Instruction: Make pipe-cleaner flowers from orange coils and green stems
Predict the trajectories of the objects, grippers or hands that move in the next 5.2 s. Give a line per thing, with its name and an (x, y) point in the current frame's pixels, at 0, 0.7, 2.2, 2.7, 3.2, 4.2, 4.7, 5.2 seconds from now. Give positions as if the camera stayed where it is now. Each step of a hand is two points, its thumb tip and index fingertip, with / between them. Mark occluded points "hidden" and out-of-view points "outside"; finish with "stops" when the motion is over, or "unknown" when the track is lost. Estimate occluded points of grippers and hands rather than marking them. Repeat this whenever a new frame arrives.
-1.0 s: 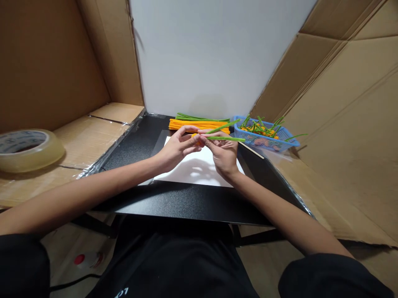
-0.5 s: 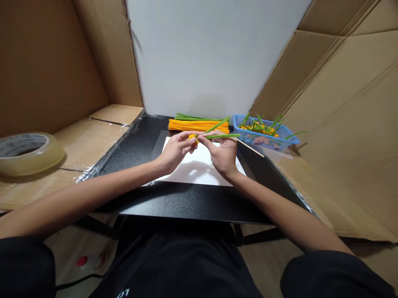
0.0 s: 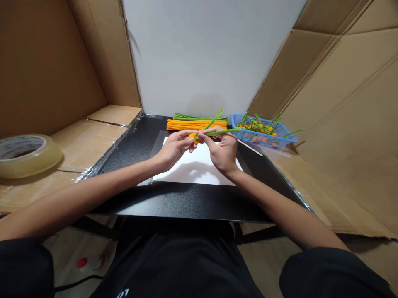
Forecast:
pipe-cleaner flower with orange coil and green stem: (203, 133) (192, 142) (197, 141) (191, 149) (190, 150) (196, 148) (191, 150) (190, 149)
left hand: (198, 140)/(201, 135) (194, 131)/(189, 137) (192, 150)/(194, 148) (192, 159)/(187, 158) (192, 160)/(186, 160) (189, 155)/(187, 156) (182, 148)/(181, 152) (184, 150)/(179, 154)
right hand: (198, 133)/(198, 136) (188, 139)/(202, 138) (196, 144)/(193, 141) (189, 152)/(188, 126) (188, 143)/(191, 129) (210, 141)/(208, 142) (196, 157)/(195, 151) (203, 148)/(200, 151)

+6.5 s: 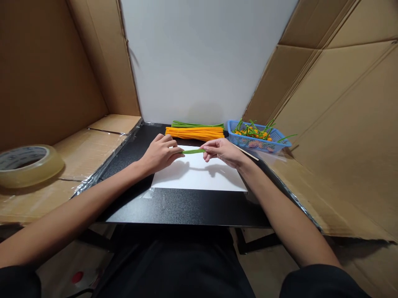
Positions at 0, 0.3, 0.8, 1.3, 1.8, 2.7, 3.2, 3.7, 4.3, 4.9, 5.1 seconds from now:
left hand: (184, 155)/(183, 152) (187, 152)/(183, 155) (186, 152)/(181, 156) (190, 151)/(192, 159) (191, 162)/(188, 157) (191, 157)/(186, 154) (191, 158)/(184, 157) (193, 163)/(189, 143) (193, 161)/(187, 132) (194, 157)/(190, 148) (193, 156)/(187, 151)
right hand: (200, 149)/(201, 150) (203, 145)/(200, 147) (207, 140)/(201, 144) (197, 152)/(193, 144) (193, 147)/(194, 148) (188, 150)/(189, 153) (185, 152)/(187, 155) (189, 155)/(193, 158) (187, 153)/(183, 151) (190, 151)/(189, 149) (190, 151)/(189, 152)

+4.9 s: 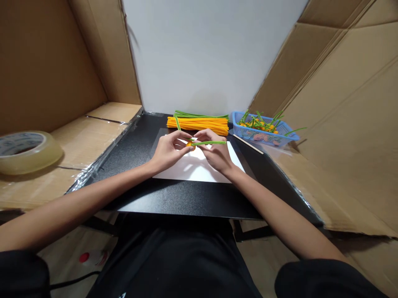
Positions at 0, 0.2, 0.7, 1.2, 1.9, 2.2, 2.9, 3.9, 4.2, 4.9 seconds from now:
pipe-cleaner flower with orange coil and green stem: (191, 142) (191, 143) (189, 142) (192, 141) (194, 152) (192, 152) stops
left hand: (197, 148)/(193, 139) (196, 148)/(190, 142) (193, 145)/(188, 141) (194, 147)/(197, 136) (192, 156)/(189, 154) (189, 155)/(188, 156) (190, 157)/(190, 155) stops
right hand: (193, 141)/(192, 140) (193, 142)/(192, 143) (191, 145)/(188, 141) (191, 143)/(189, 145) (192, 150)/(189, 153) (194, 157)/(190, 156) (196, 155)/(194, 156) stops

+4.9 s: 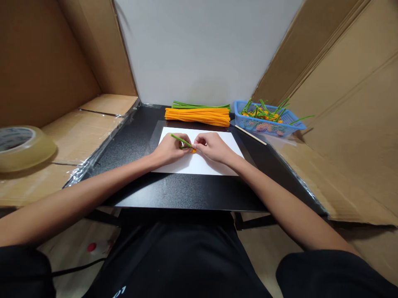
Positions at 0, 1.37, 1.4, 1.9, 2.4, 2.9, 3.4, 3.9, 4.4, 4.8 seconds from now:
pipe-cleaner flower with orange coil and green stem: (188, 146) (188, 147) (188, 147) (188, 138) (187, 137) (191, 144) (188, 143) (187, 142) (185, 136) (182, 134)
left hand: (192, 149)/(191, 149) (198, 142)/(194, 147) (198, 142)/(194, 147) (196, 133)/(191, 136) (197, 142)/(192, 141) (192, 143)/(192, 145) (195, 145)/(190, 143) (194, 141)/(191, 136) (195, 138)/(187, 129) (193, 136)/(187, 130)
right hand: (193, 145)/(195, 149) (193, 146)/(192, 148) (193, 146)/(192, 149) (196, 139)/(194, 143) (195, 140)/(197, 142) (192, 141)/(196, 143) (191, 135)/(195, 139) (193, 135)/(194, 134) (190, 138)/(189, 138) (183, 146)/(191, 136)

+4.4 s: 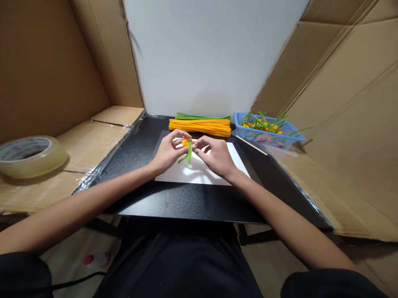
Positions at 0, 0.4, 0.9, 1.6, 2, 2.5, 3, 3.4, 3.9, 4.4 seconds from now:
pipe-cleaner flower with orange coil and green stem: (188, 147) (186, 145) (189, 142) (196, 147) (194, 151) (187, 150) (193, 148) (199, 145) (200, 147) (201, 147)
left hand: (198, 149)/(190, 140) (196, 147)/(190, 142) (195, 142)/(193, 136) (198, 143)/(194, 141) (197, 144)/(193, 144) (196, 144)/(191, 147) (196, 147)/(196, 136) (196, 142)/(192, 141) (198, 150)/(190, 147) (199, 152)/(192, 152)
right hand: (193, 149)/(192, 149) (187, 156)/(194, 147) (190, 147)/(201, 138) (198, 147)/(196, 149) (198, 149)/(193, 153) (195, 151)/(193, 154) (198, 147)/(198, 148) (198, 146)/(201, 147) (195, 145)/(200, 146) (198, 144)/(197, 145)

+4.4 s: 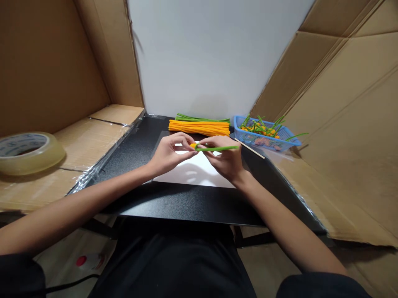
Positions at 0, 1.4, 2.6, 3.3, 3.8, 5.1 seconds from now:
pipe-cleaner flower with orange coil and green stem: (201, 148) (190, 144) (194, 141) (197, 147) (194, 143) (191, 146)
left hand: (199, 153)/(191, 153) (196, 147)/(187, 145) (195, 150)/(191, 141) (195, 155)/(195, 150) (197, 151)/(192, 147) (198, 149)/(189, 148)
right hand: (199, 146)/(197, 146) (192, 148)/(191, 143) (194, 147)/(196, 146) (198, 157)/(198, 154) (194, 150)/(198, 132) (191, 148)/(189, 146)

